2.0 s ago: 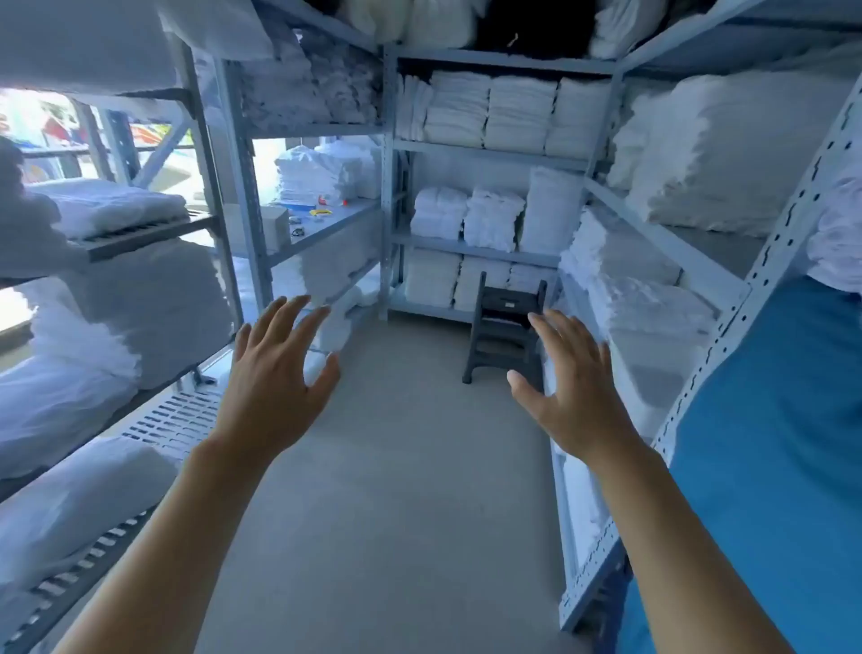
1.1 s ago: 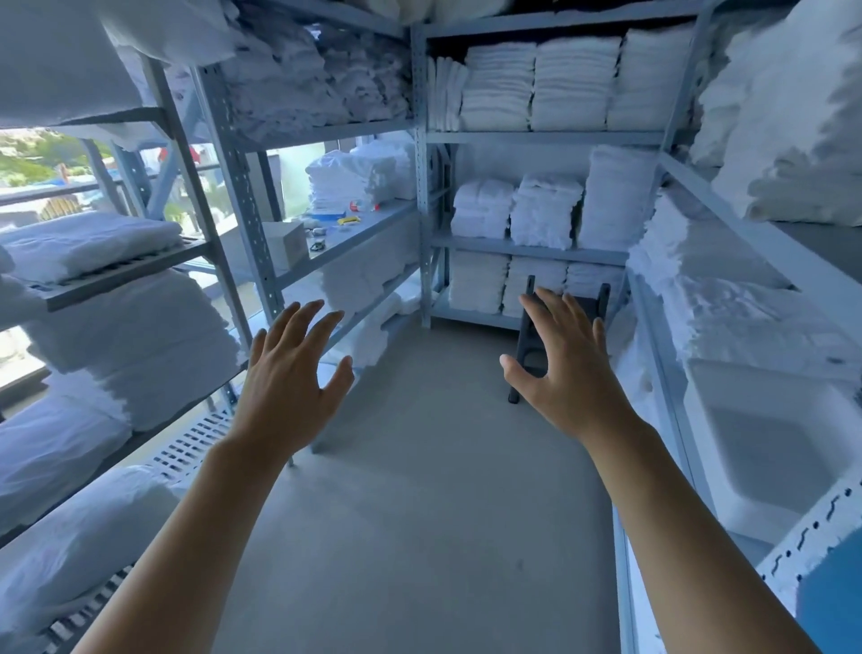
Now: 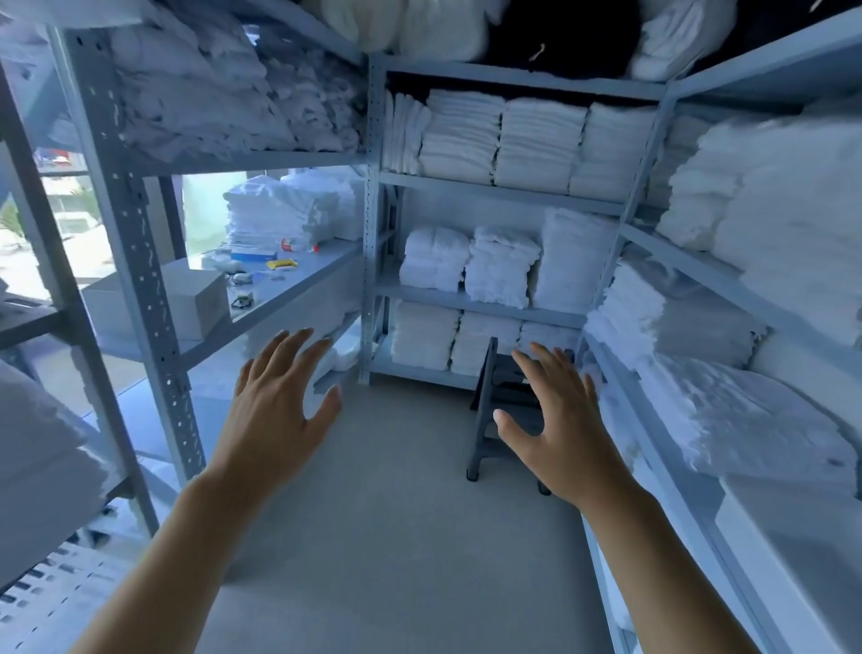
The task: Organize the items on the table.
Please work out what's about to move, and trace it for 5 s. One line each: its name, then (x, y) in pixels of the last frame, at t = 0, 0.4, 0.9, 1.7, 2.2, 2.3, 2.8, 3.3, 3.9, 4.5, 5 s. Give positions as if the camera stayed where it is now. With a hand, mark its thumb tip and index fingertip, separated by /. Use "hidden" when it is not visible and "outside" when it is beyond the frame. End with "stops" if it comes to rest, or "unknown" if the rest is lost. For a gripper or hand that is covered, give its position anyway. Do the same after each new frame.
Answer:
left hand: (337, 385)/(326, 342) (330, 353)/(321, 318) (398, 302)/(388, 278) (416, 281)/(409, 267) (380, 253)/(376, 241) (375, 252)/(372, 240) (370, 249)/(368, 238) (382, 237)/(376, 229) (372, 230)/(364, 223) (330, 216)/(324, 211) (294, 217)/(286, 210)
right hand: (502, 408)/(517, 349) (473, 369)/(489, 325) (502, 314)/(511, 284) (496, 286)/(504, 269) (449, 253)/(461, 238) (442, 249)/(454, 235) (429, 244)/(439, 233) (436, 237)/(442, 225) (417, 230)/(422, 219) (374, 216)/(379, 207) (336, 214)/(338, 203)

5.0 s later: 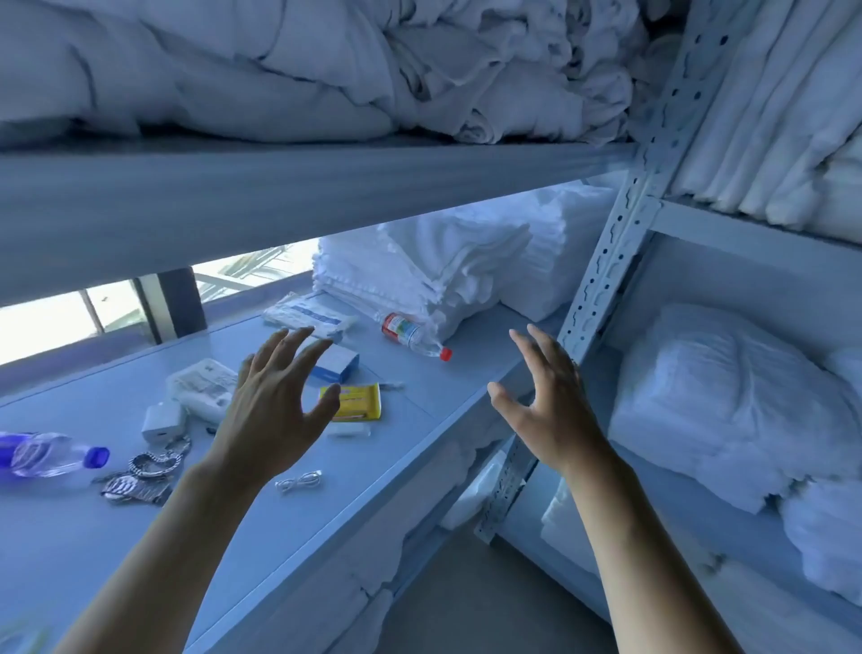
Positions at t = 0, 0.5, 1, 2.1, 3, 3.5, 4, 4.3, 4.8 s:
small blue-label bottle: (258, 454) (258, 454) (258, 454) (258, 454) (258, 454) (270, 446) (301, 427) stops
white earbud case: (205, 479) (205, 479) (205, 479) (205, 479) (205, 479) (205, 479) (205, 479) (205, 479) (308, 456)
silver metal watch: (131, 488) (131, 488) (131, 488) (131, 488) (118, 486) (184, 488) (253, 452) stops
silver link watch band: (159, 461) (159, 461) (159, 461) (159, 461) (155, 455) (213, 463) (267, 444) stops
small white adapter block: (107, 639) (107, 639) (107, 639) (107, 639) (131, 601) (196, 552) (264, 498) (282, 484) (285, 484)
clear tape roll: hidden (3, 647) (3, 647) hidden (36, 606) (121, 545) (200, 491) (220, 475) (216, 484)
translucent white sachet: (347, 430) (347, 430) (347, 430) (347, 430) (347, 430) (347, 430) (341, 421) (336, 414) (330, 417)
left hand: (337, 388)/(328, 344) (218, 402)/(199, 363) (219, 434)/(192, 405) (130, 594)/(62, 579) (144, 578)/(106, 564) (211, 533)/(173, 515) (277, 487)/(232, 464) (297, 475)/(253, 457) (300, 457)/(267, 436)
right hand: (494, 383)/(513, 331) (368, 359)/(375, 315) (338, 378)/(330, 339) (232, 491)/(213, 448) (145, 531)/(118, 492) (225, 523)/(197, 496) (315, 457)/(298, 416) (342, 420)/(338, 392) (333, 454)/(331, 424)

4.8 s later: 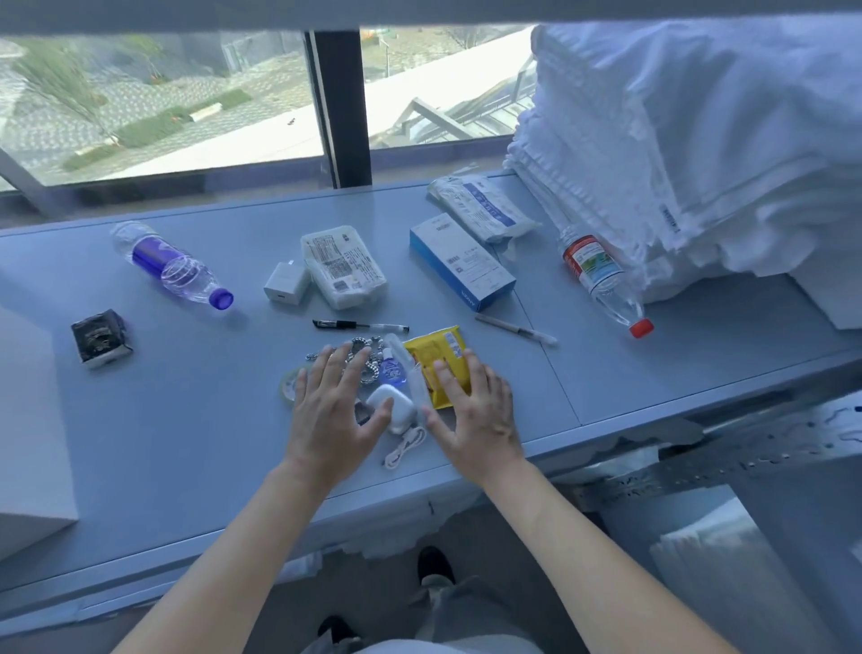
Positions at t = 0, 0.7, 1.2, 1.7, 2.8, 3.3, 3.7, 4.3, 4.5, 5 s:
red-capped water bottle: (601, 275) (601, 275) (601, 275) (601, 275) (601, 275) (601, 275) (601, 275) (601, 275) (601, 275) (582, 259)
yellow packet: (440, 364) (449, 421) stops
blue and white carton: (462, 260) (462, 260) (462, 260) (449, 250) (448, 307) stops
white mask pack with blue stripe: (481, 208) (481, 208) (481, 208) (481, 208) (481, 203) (484, 217) (526, 292) (544, 334) (547, 342) (550, 344)
white tissue pack: (342, 266) (342, 266) (342, 266) (344, 259) (356, 285) stops
black-capped pen: (361, 325) (363, 324) (381, 342) stops
white pen: (516, 329) (472, 331) (476, 361) (504, 391) stops
white earbud case: (391, 406) (388, 427) stops
translucent white sachet: (419, 388) (421, 420) stops
left hand: (385, 400)/(364, 352) (412, 343)/(396, 319) (432, 363)/(413, 338) (387, 312)/(368, 279) (390, 348)/(372, 311) (403, 358)/(387, 317) (461, 338)/(446, 299) (542, 379)/(546, 345) (542, 386)/(545, 351) (517, 361)/(517, 325)
right hand: (427, 406)/(444, 365) (476, 359)/(485, 327) (470, 378)/(474, 343) (456, 287)/(463, 260) (474, 249)/(483, 217) (470, 270)/(476, 242) (525, 356)/(516, 327) (568, 374)/(563, 349) (597, 323)/(616, 296) (575, 295)/(606, 253)

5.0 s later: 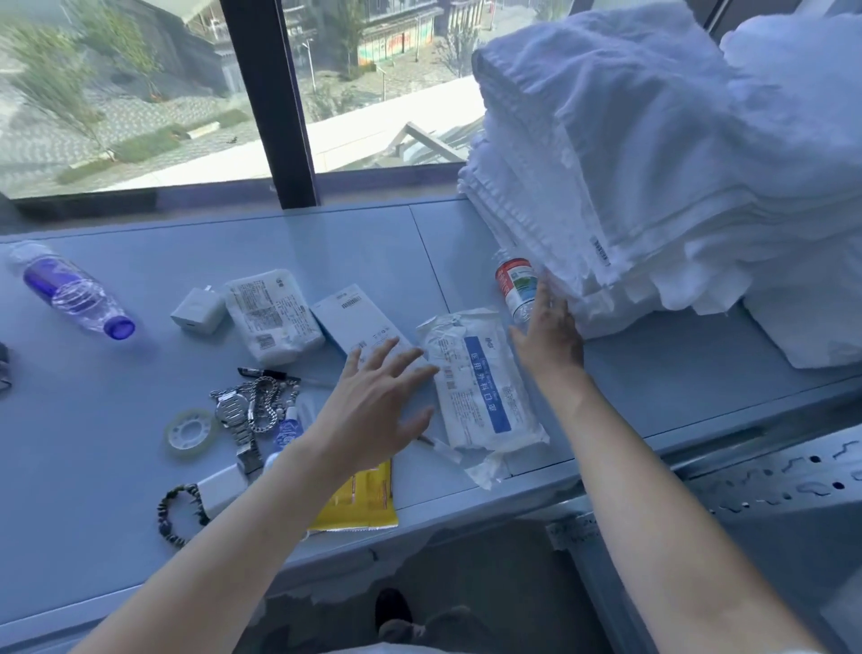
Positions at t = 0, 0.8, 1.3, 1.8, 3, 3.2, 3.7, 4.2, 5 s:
red-capped water bottle: (520, 290) (190, 304) (132, 306) (128, 325) (178, 346) stops
purple-label water bottle: (71, 291) (71, 291) (43, 286) (58, 314) (26, 408) (26, 408) (26, 408) (54, 400) (118, 399)
small black box: outside outside outside outside outside outside outside outside (35, 428)
white plug charger: (198, 310) (198, 310) (198, 310) (198, 310) (208, 360) (210, 368) (231, 365) stops
left hand: (432, 404)/(437, 363) (148, 404)/(137, 357) (83, 324)/(67, 279) (82, 345)/(88, 305) (6, 403)/(6, 374) outside/(6, 393) (29, 399)/outside (48, 438)/(39, 392) (96, 444)/(73, 394)
right hand: (513, 328)/(545, 284) (208, 353)/(224, 289) (131, 358)/(161, 300) (106, 377)/(144, 324) (202, 391)/(183, 361) (199, 401)/(181, 369) (126, 431)/(119, 380) (94, 464)/(97, 399) (209, 456)/(190, 407)

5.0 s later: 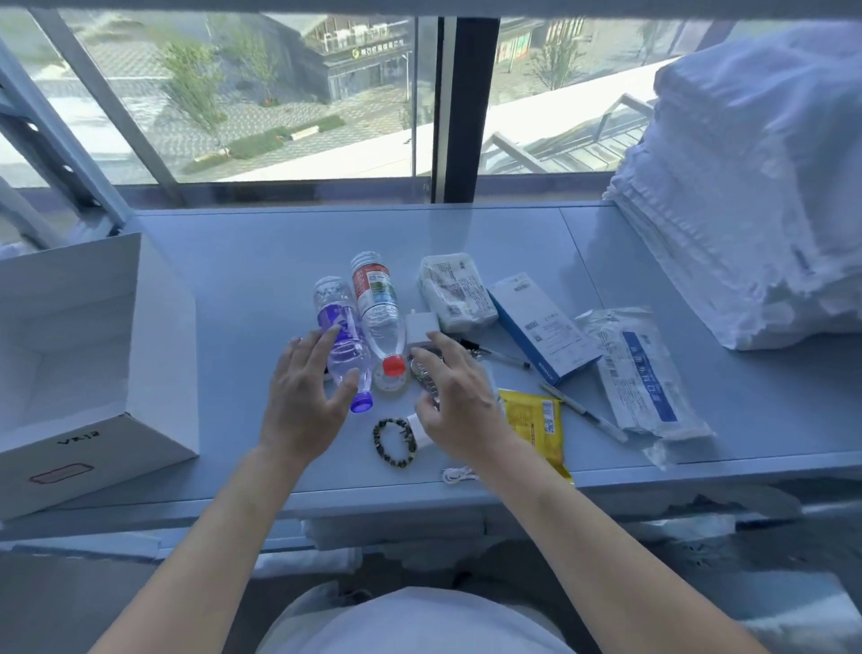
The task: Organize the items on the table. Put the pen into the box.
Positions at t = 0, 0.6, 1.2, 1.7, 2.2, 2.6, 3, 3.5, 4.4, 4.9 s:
black-capped pen: (493, 353) (493, 353) (500, 360) (517, 347) (517, 422) (532, 429) (517, 419) (498, 402) (212, 400) (62, 386)
white pen: (583, 411) (580, 408) (576, 404) (577, 395) (548, 429) (556, 431) (534, 427) (515, 410) (201, 413) (24, 402)
left hand: (351, 370)/(334, 330) (459, 387)/(450, 346) (503, 360)/(514, 346) (527, 351)/(529, 345) (535, 421)/(542, 419) (552, 431)/(550, 411) (516, 430)/(511, 413) (483, 412)/(493, 396) (152, 445)/(158, 409) outside
right hand: (430, 394)/(417, 353) (545, 400)/(539, 362) (594, 417)/(586, 411) (588, 403)/(578, 394) (538, 438)/(538, 434) (552, 436)/(550, 414) (543, 432)/(541, 414) (527, 419)/(522, 394) (235, 410)/(223, 388) (70, 393)/(61, 377)

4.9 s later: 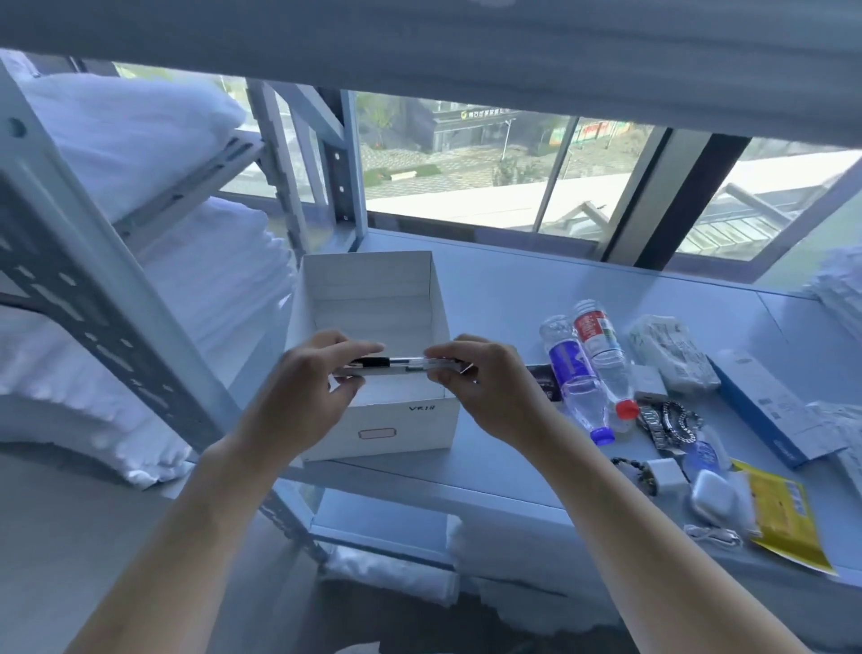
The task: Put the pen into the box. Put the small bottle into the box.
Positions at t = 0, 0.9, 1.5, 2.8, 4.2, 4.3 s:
black-capped pen: (400, 363) (369, 388) hidden hidden hidden hidden
white pen: (404, 369) (376, 392) hidden hidden hidden hidden
left hand: (358, 384)/(382, 353) (328, 394)/(348, 395) (340, 385)/(358, 368) (429, 390)/(431, 383) (697, 497)/(695, 471) (692, 492)/(691, 469)
right hand: (435, 371)/(428, 356) (416, 381)/(395, 388) (410, 380)/(383, 378) (501, 404)/(490, 386) (735, 465)/(710, 446) (726, 464)/(700, 448)

